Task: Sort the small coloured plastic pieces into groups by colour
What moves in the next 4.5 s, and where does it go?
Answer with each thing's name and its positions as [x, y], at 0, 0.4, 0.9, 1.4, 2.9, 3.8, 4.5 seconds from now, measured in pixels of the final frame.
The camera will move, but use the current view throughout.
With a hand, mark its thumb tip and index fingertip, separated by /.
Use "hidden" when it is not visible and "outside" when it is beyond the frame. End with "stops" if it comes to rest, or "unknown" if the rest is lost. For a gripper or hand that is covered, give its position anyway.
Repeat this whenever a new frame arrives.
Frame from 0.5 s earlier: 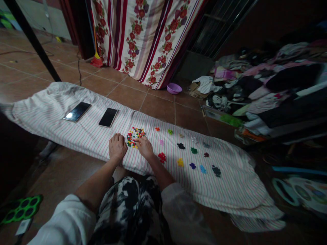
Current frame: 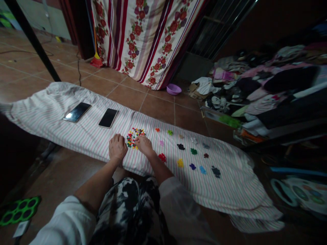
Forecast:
small dark grey plastic piece: [134, 140] [136, 138] [142, 139] [155, 142] [218, 175] hidden hidden
right hand: [137, 142]/[135, 141] [136, 140]/[136, 139] [142, 139]/[143, 139] [156, 144]/[157, 143] [221, 176]/[219, 175] [155, 146]/[152, 143] [132, 139]/[129, 138]

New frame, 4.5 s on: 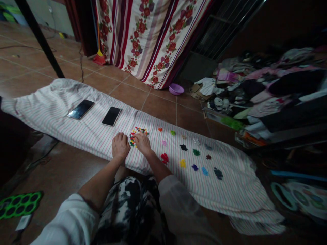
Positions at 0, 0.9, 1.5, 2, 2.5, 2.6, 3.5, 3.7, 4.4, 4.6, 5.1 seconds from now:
small dark grey plastic piece: hidden hidden [136, 136] [143, 137] [183, 154] [194, 159] [222, 176] [222, 177] hidden hidden hidden
right hand: [135, 138]/[132, 137] [134, 137]/[133, 137] [138, 138]/[136, 136] [145, 140]/[143, 138] [185, 155]/[183, 152] [196, 161]/[195, 158] [225, 178]/[222, 176] [225, 179]/[222, 177] [170, 146]/[167, 144] [148, 141]/[144, 139] [132, 135]/[130, 135]

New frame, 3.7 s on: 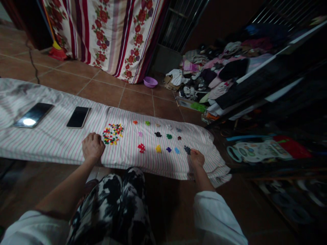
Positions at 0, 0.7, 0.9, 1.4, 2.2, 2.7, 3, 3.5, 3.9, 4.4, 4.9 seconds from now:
small dark grey plastic piece: hidden hidden hidden hidden hidden [101, 133] [103, 131] [109, 129] [118, 129] [162, 142] [191, 154]
right hand: [191, 152]/[189, 151] [143, 135]/[141, 134] [122, 135]/[118, 134] [105, 132]/[104, 133] [102, 133]/[102, 134] [102, 133]/[102, 134] [105, 132]/[105, 132] [111, 130]/[108, 129] [120, 129]/[120, 128] [162, 141]/[164, 139] [191, 156]/[192, 153]

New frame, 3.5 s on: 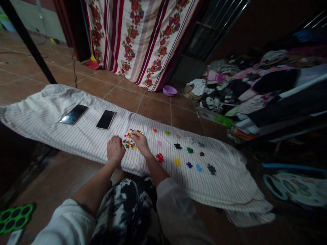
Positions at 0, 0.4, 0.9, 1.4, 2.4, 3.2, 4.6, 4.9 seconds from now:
small dark grey plastic piece: [131, 134] [140, 135] [183, 156] [216, 176] hidden hidden hidden hidden
right hand: [133, 136]/[130, 134] [142, 136]/[141, 135] [184, 155]/[185, 153] [216, 178]/[219, 176] [215, 169]/[215, 169] [138, 145]/[134, 144] [130, 135]/[128, 133] [132, 135]/[131, 133]

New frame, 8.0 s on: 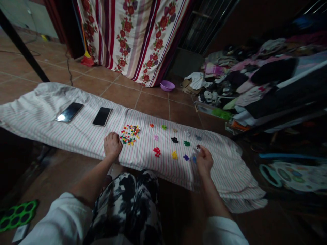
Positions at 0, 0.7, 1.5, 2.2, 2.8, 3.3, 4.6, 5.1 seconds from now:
small dark grey plastic piece: hidden hidden hidden [134, 135] [172, 150] [202, 165] hidden hidden
right hand: [200, 153]/[199, 147] [128, 139]/[125, 138] [127, 136]/[127, 138] [136, 137]/[134, 135] [173, 153]/[171, 150] [203, 168]/[203, 165] unknown

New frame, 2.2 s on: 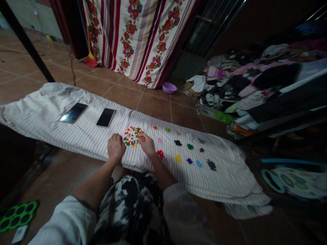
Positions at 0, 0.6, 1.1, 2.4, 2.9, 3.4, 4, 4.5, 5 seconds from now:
small dark grey plastic piece: [138, 137] [175, 154] [205, 169] hidden hidden hidden hidden hidden hidden
right hand: [139, 139]/[138, 137] [177, 156]/[175, 153] [207, 172]/[206, 169] unknown

